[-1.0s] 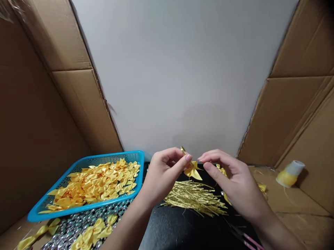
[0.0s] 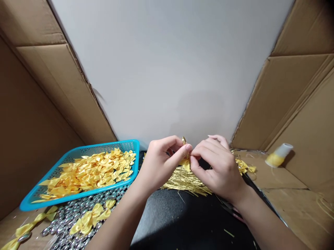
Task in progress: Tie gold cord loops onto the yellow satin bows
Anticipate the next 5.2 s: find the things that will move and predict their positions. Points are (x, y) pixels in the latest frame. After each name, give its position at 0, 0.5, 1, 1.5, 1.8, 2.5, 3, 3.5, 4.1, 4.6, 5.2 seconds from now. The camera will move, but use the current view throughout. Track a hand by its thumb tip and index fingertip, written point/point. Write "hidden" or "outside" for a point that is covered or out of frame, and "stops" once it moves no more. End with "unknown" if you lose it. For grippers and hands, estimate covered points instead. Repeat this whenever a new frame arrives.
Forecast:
yellow satin bow with gold loop: (186, 162) (186, 155) (185, 155) (189, 150) (189, 151) (192, 148) (190, 148) (190, 149) (193, 151) (184, 145) (183, 147)
left hand: (191, 146)/(185, 157) (187, 143)/(181, 154) (188, 144)/(183, 155) (194, 150)/(190, 149) (192, 150)/(190, 149) (190, 144)/(189, 149) (187, 141)/(185, 147) (189, 144)/(188, 149) (190, 145)/(188, 151) (181, 140)/(179, 146) (179, 142)/(178, 147)
right hand: (195, 155)/(196, 164) (197, 150)/(196, 157) (193, 152)/(192, 157) (196, 146)/(197, 154) (195, 147)/(196, 154) (195, 149)/(194, 149) (196, 145)/(194, 151) (195, 146)/(194, 149) (197, 148)/(205, 155) (222, 137)/(228, 147) (203, 146)/(222, 156)

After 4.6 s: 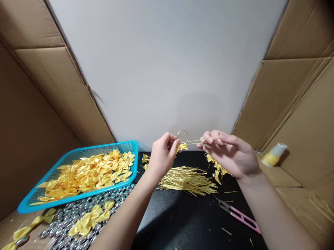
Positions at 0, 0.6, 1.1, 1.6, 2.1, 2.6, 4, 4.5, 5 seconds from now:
yellow satin bow with gold loop: (182, 146) (181, 147) (187, 152) (190, 159) (189, 158) (193, 163) (197, 164) (197, 165) (193, 163)
needle with yellow thread: (197, 142) (198, 149) (205, 145) (233, 147) hidden hidden hidden hidden hidden
left hand: (179, 141)/(177, 146) (177, 142)/(176, 147) (184, 146)/(183, 151) (188, 154)/(188, 160) (190, 147)/(190, 156) (191, 160)/(191, 165) (190, 160)/(190, 167) (188, 162)/(188, 169) (185, 160)/(186, 168)
right hand: (218, 137)/(224, 147) (200, 146)/(218, 156) (207, 140)/(210, 148) (230, 140)/(230, 153) (193, 156)/(195, 164) (195, 156)/(197, 163) (200, 153)/(200, 161) (200, 160)/(203, 169) (199, 158)/(199, 165)

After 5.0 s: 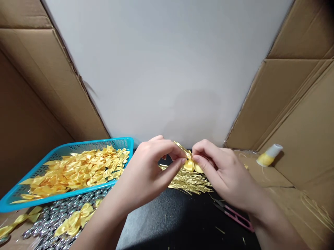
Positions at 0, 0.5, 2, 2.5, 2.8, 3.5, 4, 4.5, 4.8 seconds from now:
yellow satin bow with gold loop: (190, 162) (188, 158) (190, 163) (182, 154) (169, 147) (181, 229) (185, 232) (184, 229) (187, 240)
needle with yellow thread: hidden hidden (194, 158) (193, 149) (221, 136) (236, 184) (205, 231) hidden hidden
left hand: (182, 159)/(183, 167) (180, 159)/(181, 167) (190, 159)/(183, 165) (184, 145)/(178, 154) (171, 132)/(171, 143) (192, 229)/(182, 220) (188, 234)/(181, 220) (186, 235)/(182, 217) (187, 238)/(184, 222)
right hand: (196, 157)/(197, 165) (194, 155)/(188, 160) (191, 159)/(190, 163) (194, 149)/(194, 153) (236, 126)/(236, 127) (249, 158)/(251, 162) (210, 229)/(208, 223) (192, 229)/(191, 234) (192, 230)/(192, 237)

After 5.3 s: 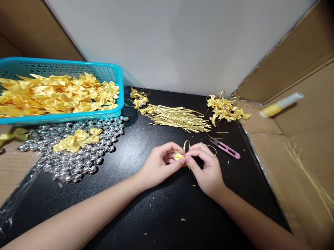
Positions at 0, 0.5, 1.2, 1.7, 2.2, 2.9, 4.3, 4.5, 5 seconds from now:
pink thread snips: (226, 148) (226, 148) (223, 143) (231, 155) (205, 166) stops
right hand: (187, 156)/(185, 160) (206, 142)/(203, 141) (222, 144)/(223, 144) (222, 158)/(226, 159) (199, 167)/(199, 165) (201, 167)/(201, 164) (200, 166)/(201, 164) stops

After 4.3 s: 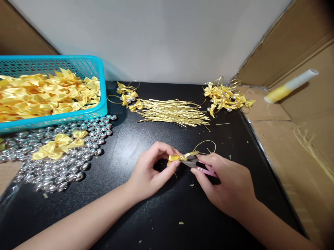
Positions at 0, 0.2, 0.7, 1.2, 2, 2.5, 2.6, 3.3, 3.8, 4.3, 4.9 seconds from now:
yellow satin bow with gold loop: (177, 158) (178, 158) (178, 160) (177, 159) (177, 160) (177, 159) (178, 159) (180, 160) (180, 160) (176, 157) (180, 167)
pink thread snips: (200, 167) (201, 167) (200, 167) (200, 168) (201, 168) (202, 167) (203, 167) (202, 169) (202, 169) (220, 162) (230, 133)
left hand: (177, 163)/(173, 160) (177, 163)/(175, 160) (179, 165)/(176, 161) (180, 165)/(175, 161) (180, 165)/(175, 162) (180, 165)/(176, 161) (179, 165)/(176, 161) (180, 164)/(177, 163) (180, 165)/(176, 163) (178, 163)/(172, 159) (180, 172)/(173, 167)
right hand: (196, 166)/(198, 163) (197, 165)/(198, 162) (195, 166)/(195, 164) (195, 167)/(196, 168) (196, 166)/(197, 168) (196, 167)/(197, 167) (196, 167)/(197, 167) (195, 168)/(198, 167) (196, 169)/(198, 167) (212, 161)/(214, 154) (224, 133)/(225, 131)

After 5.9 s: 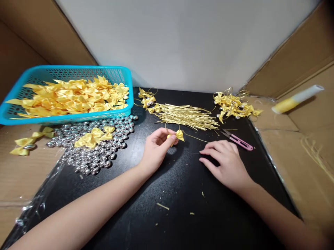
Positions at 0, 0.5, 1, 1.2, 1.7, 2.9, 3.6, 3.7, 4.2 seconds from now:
yellow satin bow with gold loop: (177, 136) (180, 138) (185, 139) (185, 139) (184, 140) (185, 144) stops
needle with yellow thread: (197, 153) (196, 160) (190, 163) (192, 164) (198, 142) (187, 170) (194, 163) (186, 162) (169, 180)
left hand: (177, 136)/(174, 136) (179, 137)/(181, 137) (182, 142)/(185, 138) (182, 142)/(184, 139) (182, 143)/(183, 143) (177, 152)/(173, 147) (189, 158)/(188, 160) (183, 151)/(183, 153) (161, 132)/(167, 140)
right hand: (202, 158)/(201, 156) (201, 153)/(202, 158) (207, 149)/(209, 150) (196, 163)/(196, 159) (181, 161)/(183, 164) (190, 162)/(190, 166) (196, 157)/(195, 164) (195, 157)/(195, 161) (168, 169)/(171, 170)

